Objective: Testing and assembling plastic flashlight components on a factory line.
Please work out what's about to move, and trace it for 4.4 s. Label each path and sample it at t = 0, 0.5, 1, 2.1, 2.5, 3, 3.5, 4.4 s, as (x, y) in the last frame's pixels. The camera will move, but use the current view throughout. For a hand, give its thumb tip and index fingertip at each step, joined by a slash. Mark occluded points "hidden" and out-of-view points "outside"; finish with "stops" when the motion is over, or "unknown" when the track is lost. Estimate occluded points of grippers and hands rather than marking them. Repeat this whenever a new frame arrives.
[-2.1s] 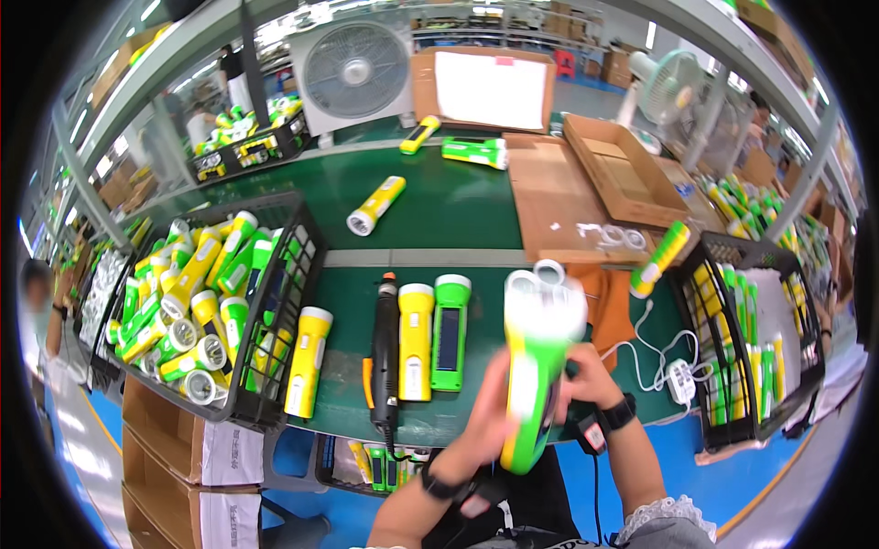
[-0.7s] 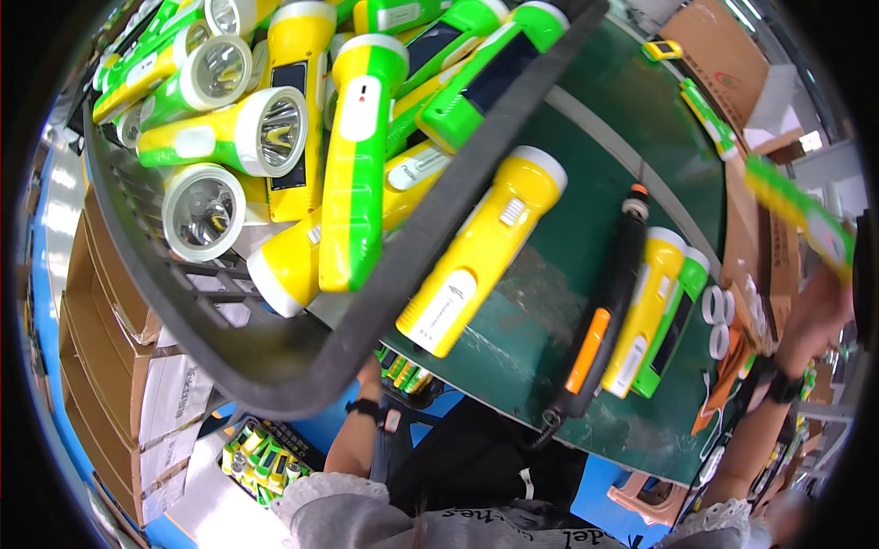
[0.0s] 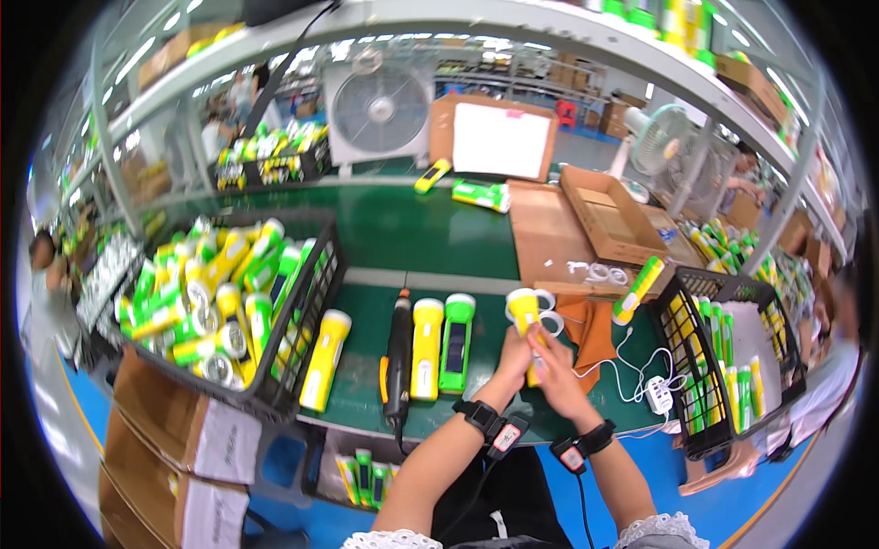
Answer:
green and yellow flashlight: (526, 331) (527, 336) (520, 344) (529, 343) (526, 342) (532, 342) (541, 343) (514, 322)
left hand: (540, 324)/(539, 321) (531, 317)/(534, 322) (530, 318)/(534, 325) (539, 321)/(537, 315) (533, 320)/(537, 317) (556, 348)/(538, 307) (561, 360)/(544, 306) (516, 312)/(535, 296)
right hand: (540, 367)/(540, 337) (525, 387)/(538, 358) (535, 395)/(533, 390) (563, 332)/(571, 328) (562, 338)/(562, 336) (570, 333)/(569, 328) (573, 333)/(569, 329) (544, 368)/(555, 349)

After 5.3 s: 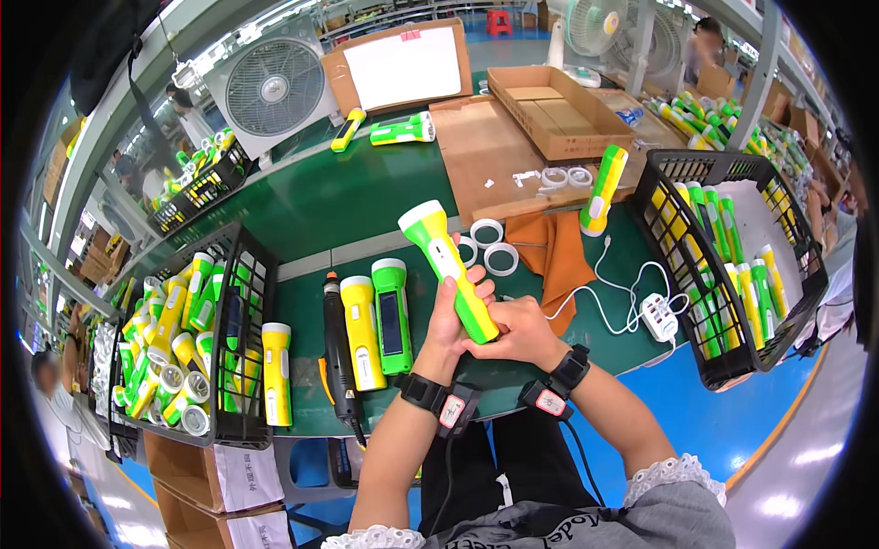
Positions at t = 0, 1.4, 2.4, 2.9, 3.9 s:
green and yellow flashlight: (452, 273) (444, 297) (423, 355) (455, 498) (487, 424)
green and yellow flashlight: (402, 133) (402, 133) (482, 119) (556, 317) (521, 300)
left hand: (440, 279)/(452, 240) (473, 329)/(436, 284) (432, 379)/(446, 342) (418, 478)/(493, 464) (481, 418)/(480, 367)
right hand: (472, 346)/(493, 329) (471, 243)/(476, 243) (508, 64)/(516, 52) (578, 253)/(538, 270) (512, 290)/(538, 246)

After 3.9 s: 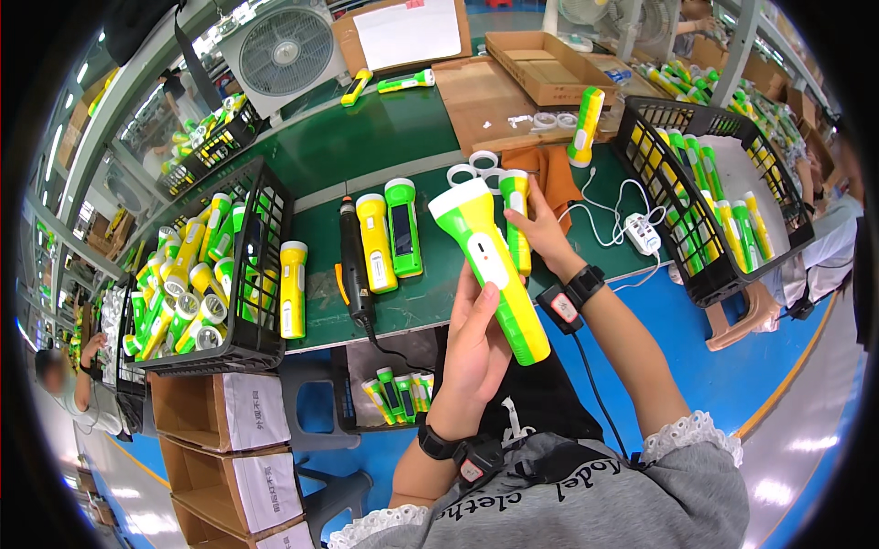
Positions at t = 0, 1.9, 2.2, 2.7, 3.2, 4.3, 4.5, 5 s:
green and yellow flashlight: (492, 272) (610, 188) (712, 170) (722, 234) (722, 220) (722, 220) (722, 220) hidden
green and yellow flashlight: (516, 220) (536, 219) (536, 219) (496, 205) (486, 203) (490, 205) (477, 205) (193, 445)
left hand: (485, 282)/(483, 249) outside (545, 314)/(531, 298) (489, 198)/(494, 194) (466, 185)/(484, 183) (479, 185)/(489, 191) (467, 181)/(482, 187) (187, 447)/(190, 431)
right hand: (508, 210)/(530, 177) (595, 271)/(648, 185) (711, 205)/(722, 172) (730, 278)/(724, 237) (502, 257)/(509, 200) (491, 255)/(498, 224) (495, 246)/(498, 216) (538, 208)/(531, 196)

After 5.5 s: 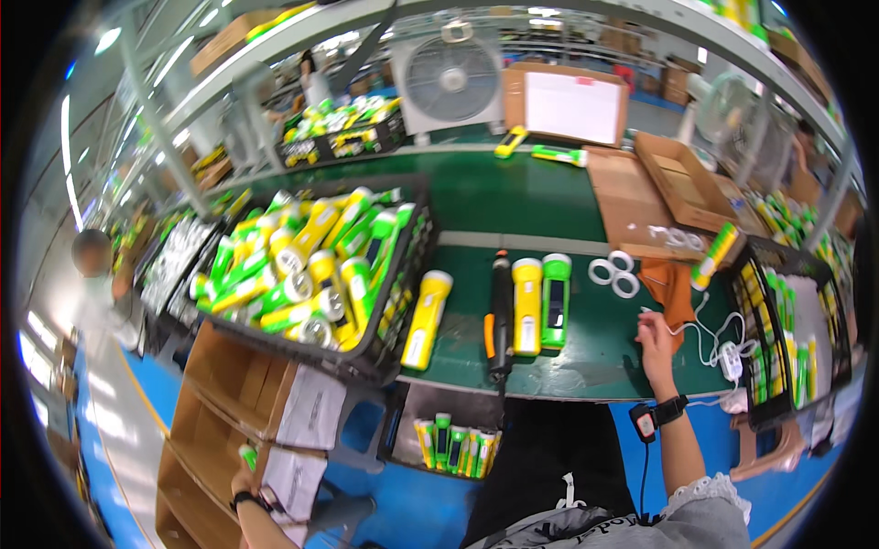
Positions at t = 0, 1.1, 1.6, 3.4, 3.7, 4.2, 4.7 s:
green and yellow flashlight: (559, 155) (560, 160) (641, 285) (611, 307) (615, 305) (609, 306) (649, 106)
left hand: (253, 475)/(248, 471) (337, 455)/(337, 452) (652, 308)/(629, 267) (607, 282)/(613, 279) (615, 287)/(616, 281) (610, 288)/(613, 284) (628, 324)/(629, 322)
right hand: (641, 328)/(642, 318) (570, 174)/(576, 152) (642, 258)/(658, 228) (615, 356)/(631, 316) (617, 339)/(632, 311) (614, 334)/(624, 314) (655, 108)/(657, 116)

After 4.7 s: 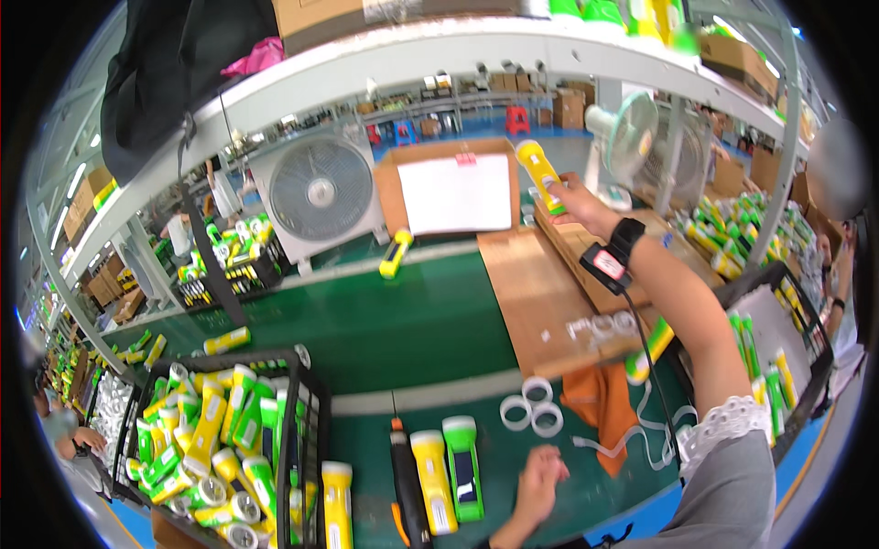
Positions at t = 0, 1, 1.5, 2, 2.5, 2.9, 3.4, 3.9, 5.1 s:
green and yellow flashlight: (541, 177) (505, 138) hidden hidden hidden hidden hidden hidden hidden
green and yellow flashlight: (396, 254) (396, 254) (396, 254) (396, 254) (402, 245) (423, 254) (513, 428) (545, 474) (554, 469)
left hand: (555, 461)/(558, 454) (563, 473)/(572, 477) (556, 471)/(573, 479) (525, 484)/(531, 489) (517, 452)/(518, 456) (554, 454)/(554, 458) (481, 432)/(531, 423) (543, 443)/(543, 424) (550, 429)/(544, 421)
right hand: (549, 180)/(553, 185) (514, 146)/(518, 125) (478, 185)/(477, 172) (386, 287)/(369, 273) (396, 275)/(391, 268) (424, 276)/(417, 268) (549, 462)/(538, 462) (545, 509)/(544, 495) (547, 500)/(558, 472)

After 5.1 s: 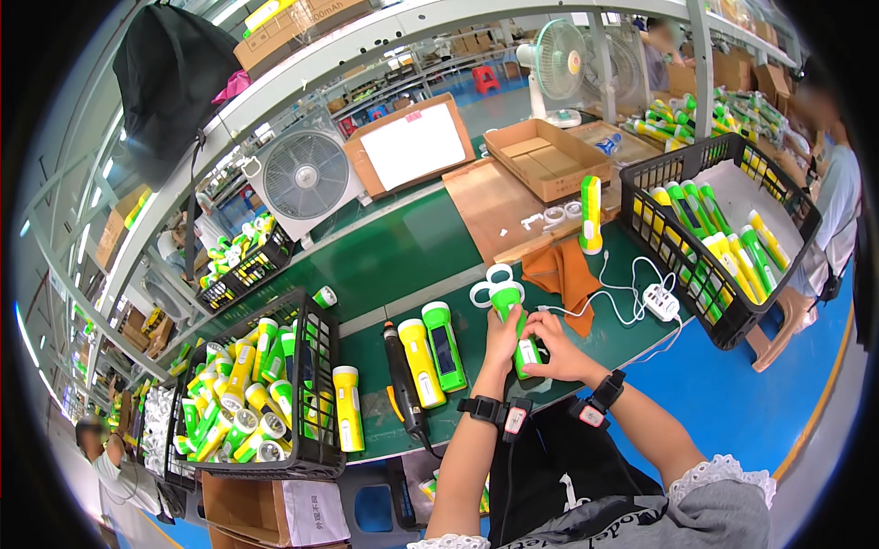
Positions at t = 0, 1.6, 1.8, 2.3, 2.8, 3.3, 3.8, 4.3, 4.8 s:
green and yellow flashlight: (518, 329) (507, 331) (510, 330) (512, 311) (518, 312) (522, 311) (519, 312) (492, 306) (493, 303)
left hand: (517, 305)/(515, 303) (499, 308)/(501, 302) (500, 306)/(505, 304) (517, 311)/(502, 293) (528, 313)/(501, 288) (538, 325)/(510, 289) (529, 325)/(502, 290) (473, 308)/(487, 300) (493, 303)/(493, 293)
right hand: (526, 368)/(527, 337) (544, 313)/(547, 307) (546, 309)/(547, 306) (529, 303)/(527, 298) (537, 299)/(537, 293) (538, 301)/(536, 295) (535, 302)/(532, 296) (543, 300)/(541, 279) (521, 355)/(528, 338)

